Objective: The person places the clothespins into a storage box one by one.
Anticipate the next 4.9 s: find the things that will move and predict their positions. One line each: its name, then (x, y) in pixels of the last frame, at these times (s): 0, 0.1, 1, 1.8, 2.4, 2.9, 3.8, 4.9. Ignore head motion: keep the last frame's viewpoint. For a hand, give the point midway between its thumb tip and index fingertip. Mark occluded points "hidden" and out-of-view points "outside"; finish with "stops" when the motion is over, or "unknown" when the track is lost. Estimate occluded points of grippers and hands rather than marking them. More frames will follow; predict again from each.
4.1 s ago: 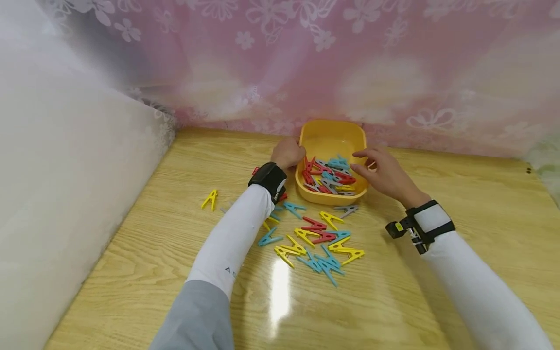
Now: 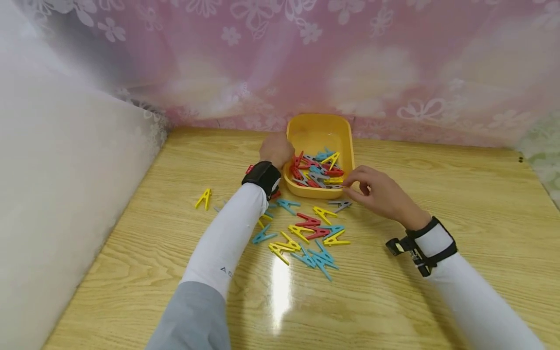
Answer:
gray clothespin: (340, 205) (340, 205) (341, 206) (338, 157) (319, 162) hidden hidden hidden
right hand: (348, 189) (350, 194) (339, 211) (336, 161) (325, 167) (341, 178) (347, 246) (353, 241)

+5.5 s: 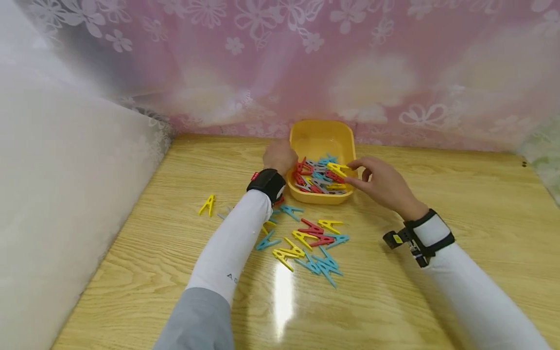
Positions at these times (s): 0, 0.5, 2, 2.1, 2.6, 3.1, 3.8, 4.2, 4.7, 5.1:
yellow clothespin: (329, 226) (329, 226) (329, 226) (329, 226) (330, 224) (337, 210) (328, 153) (317, 160) stops
right hand: (349, 175) (340, 169) (342, 224) (342, 225) (340, 227) (348, 216) (336, 161) (336, 166) (343, 177) (345, 211)

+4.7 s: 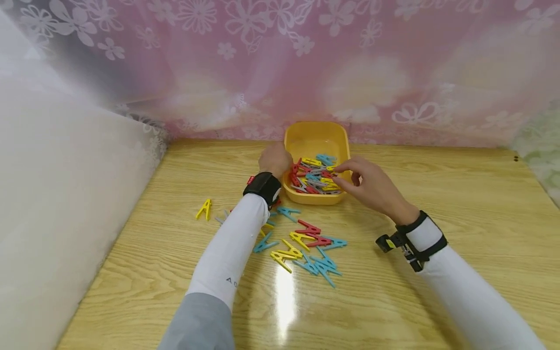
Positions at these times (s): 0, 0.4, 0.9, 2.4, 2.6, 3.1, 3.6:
blue clothespin: (336, 243) (336, 243) (337, 242) (327, 160) (326, 159) (326, 163) hidden
right hand: (338, 178) (340, 212) (331, 243) (329, 165) (324, 164) (326, 169) (341, 179)

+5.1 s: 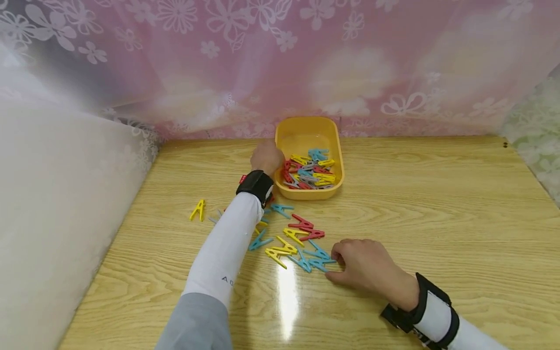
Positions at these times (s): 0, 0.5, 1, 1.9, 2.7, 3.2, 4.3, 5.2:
blue clothespin: (318, 263) (327, 202) (313, 160) hidden hidden hidden hidden hidden
left hand: (281, 154) (282, 154) (281, 154) (282, 155) (282, 156) (281, 155) (274, 154) (215, 174)
right hand: (335, 269) (339, 211) (323, 170) (324, 167) (338, 146) (340, 146) (341, 150) (340, 153)

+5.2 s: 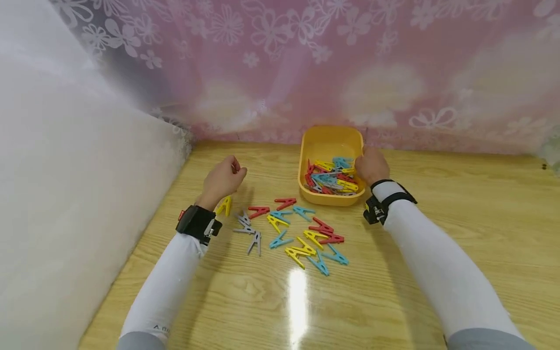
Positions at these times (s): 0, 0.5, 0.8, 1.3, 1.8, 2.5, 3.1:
yellow clothespin: (225, 205) (225, 205) (225, 205) (225, 205) (226, 205) (226, 204) (232, 190)
left hand: (245, 172) (221, 203) (223, 213) (225, 219) (226, 220) (226, 216) (236, 201)

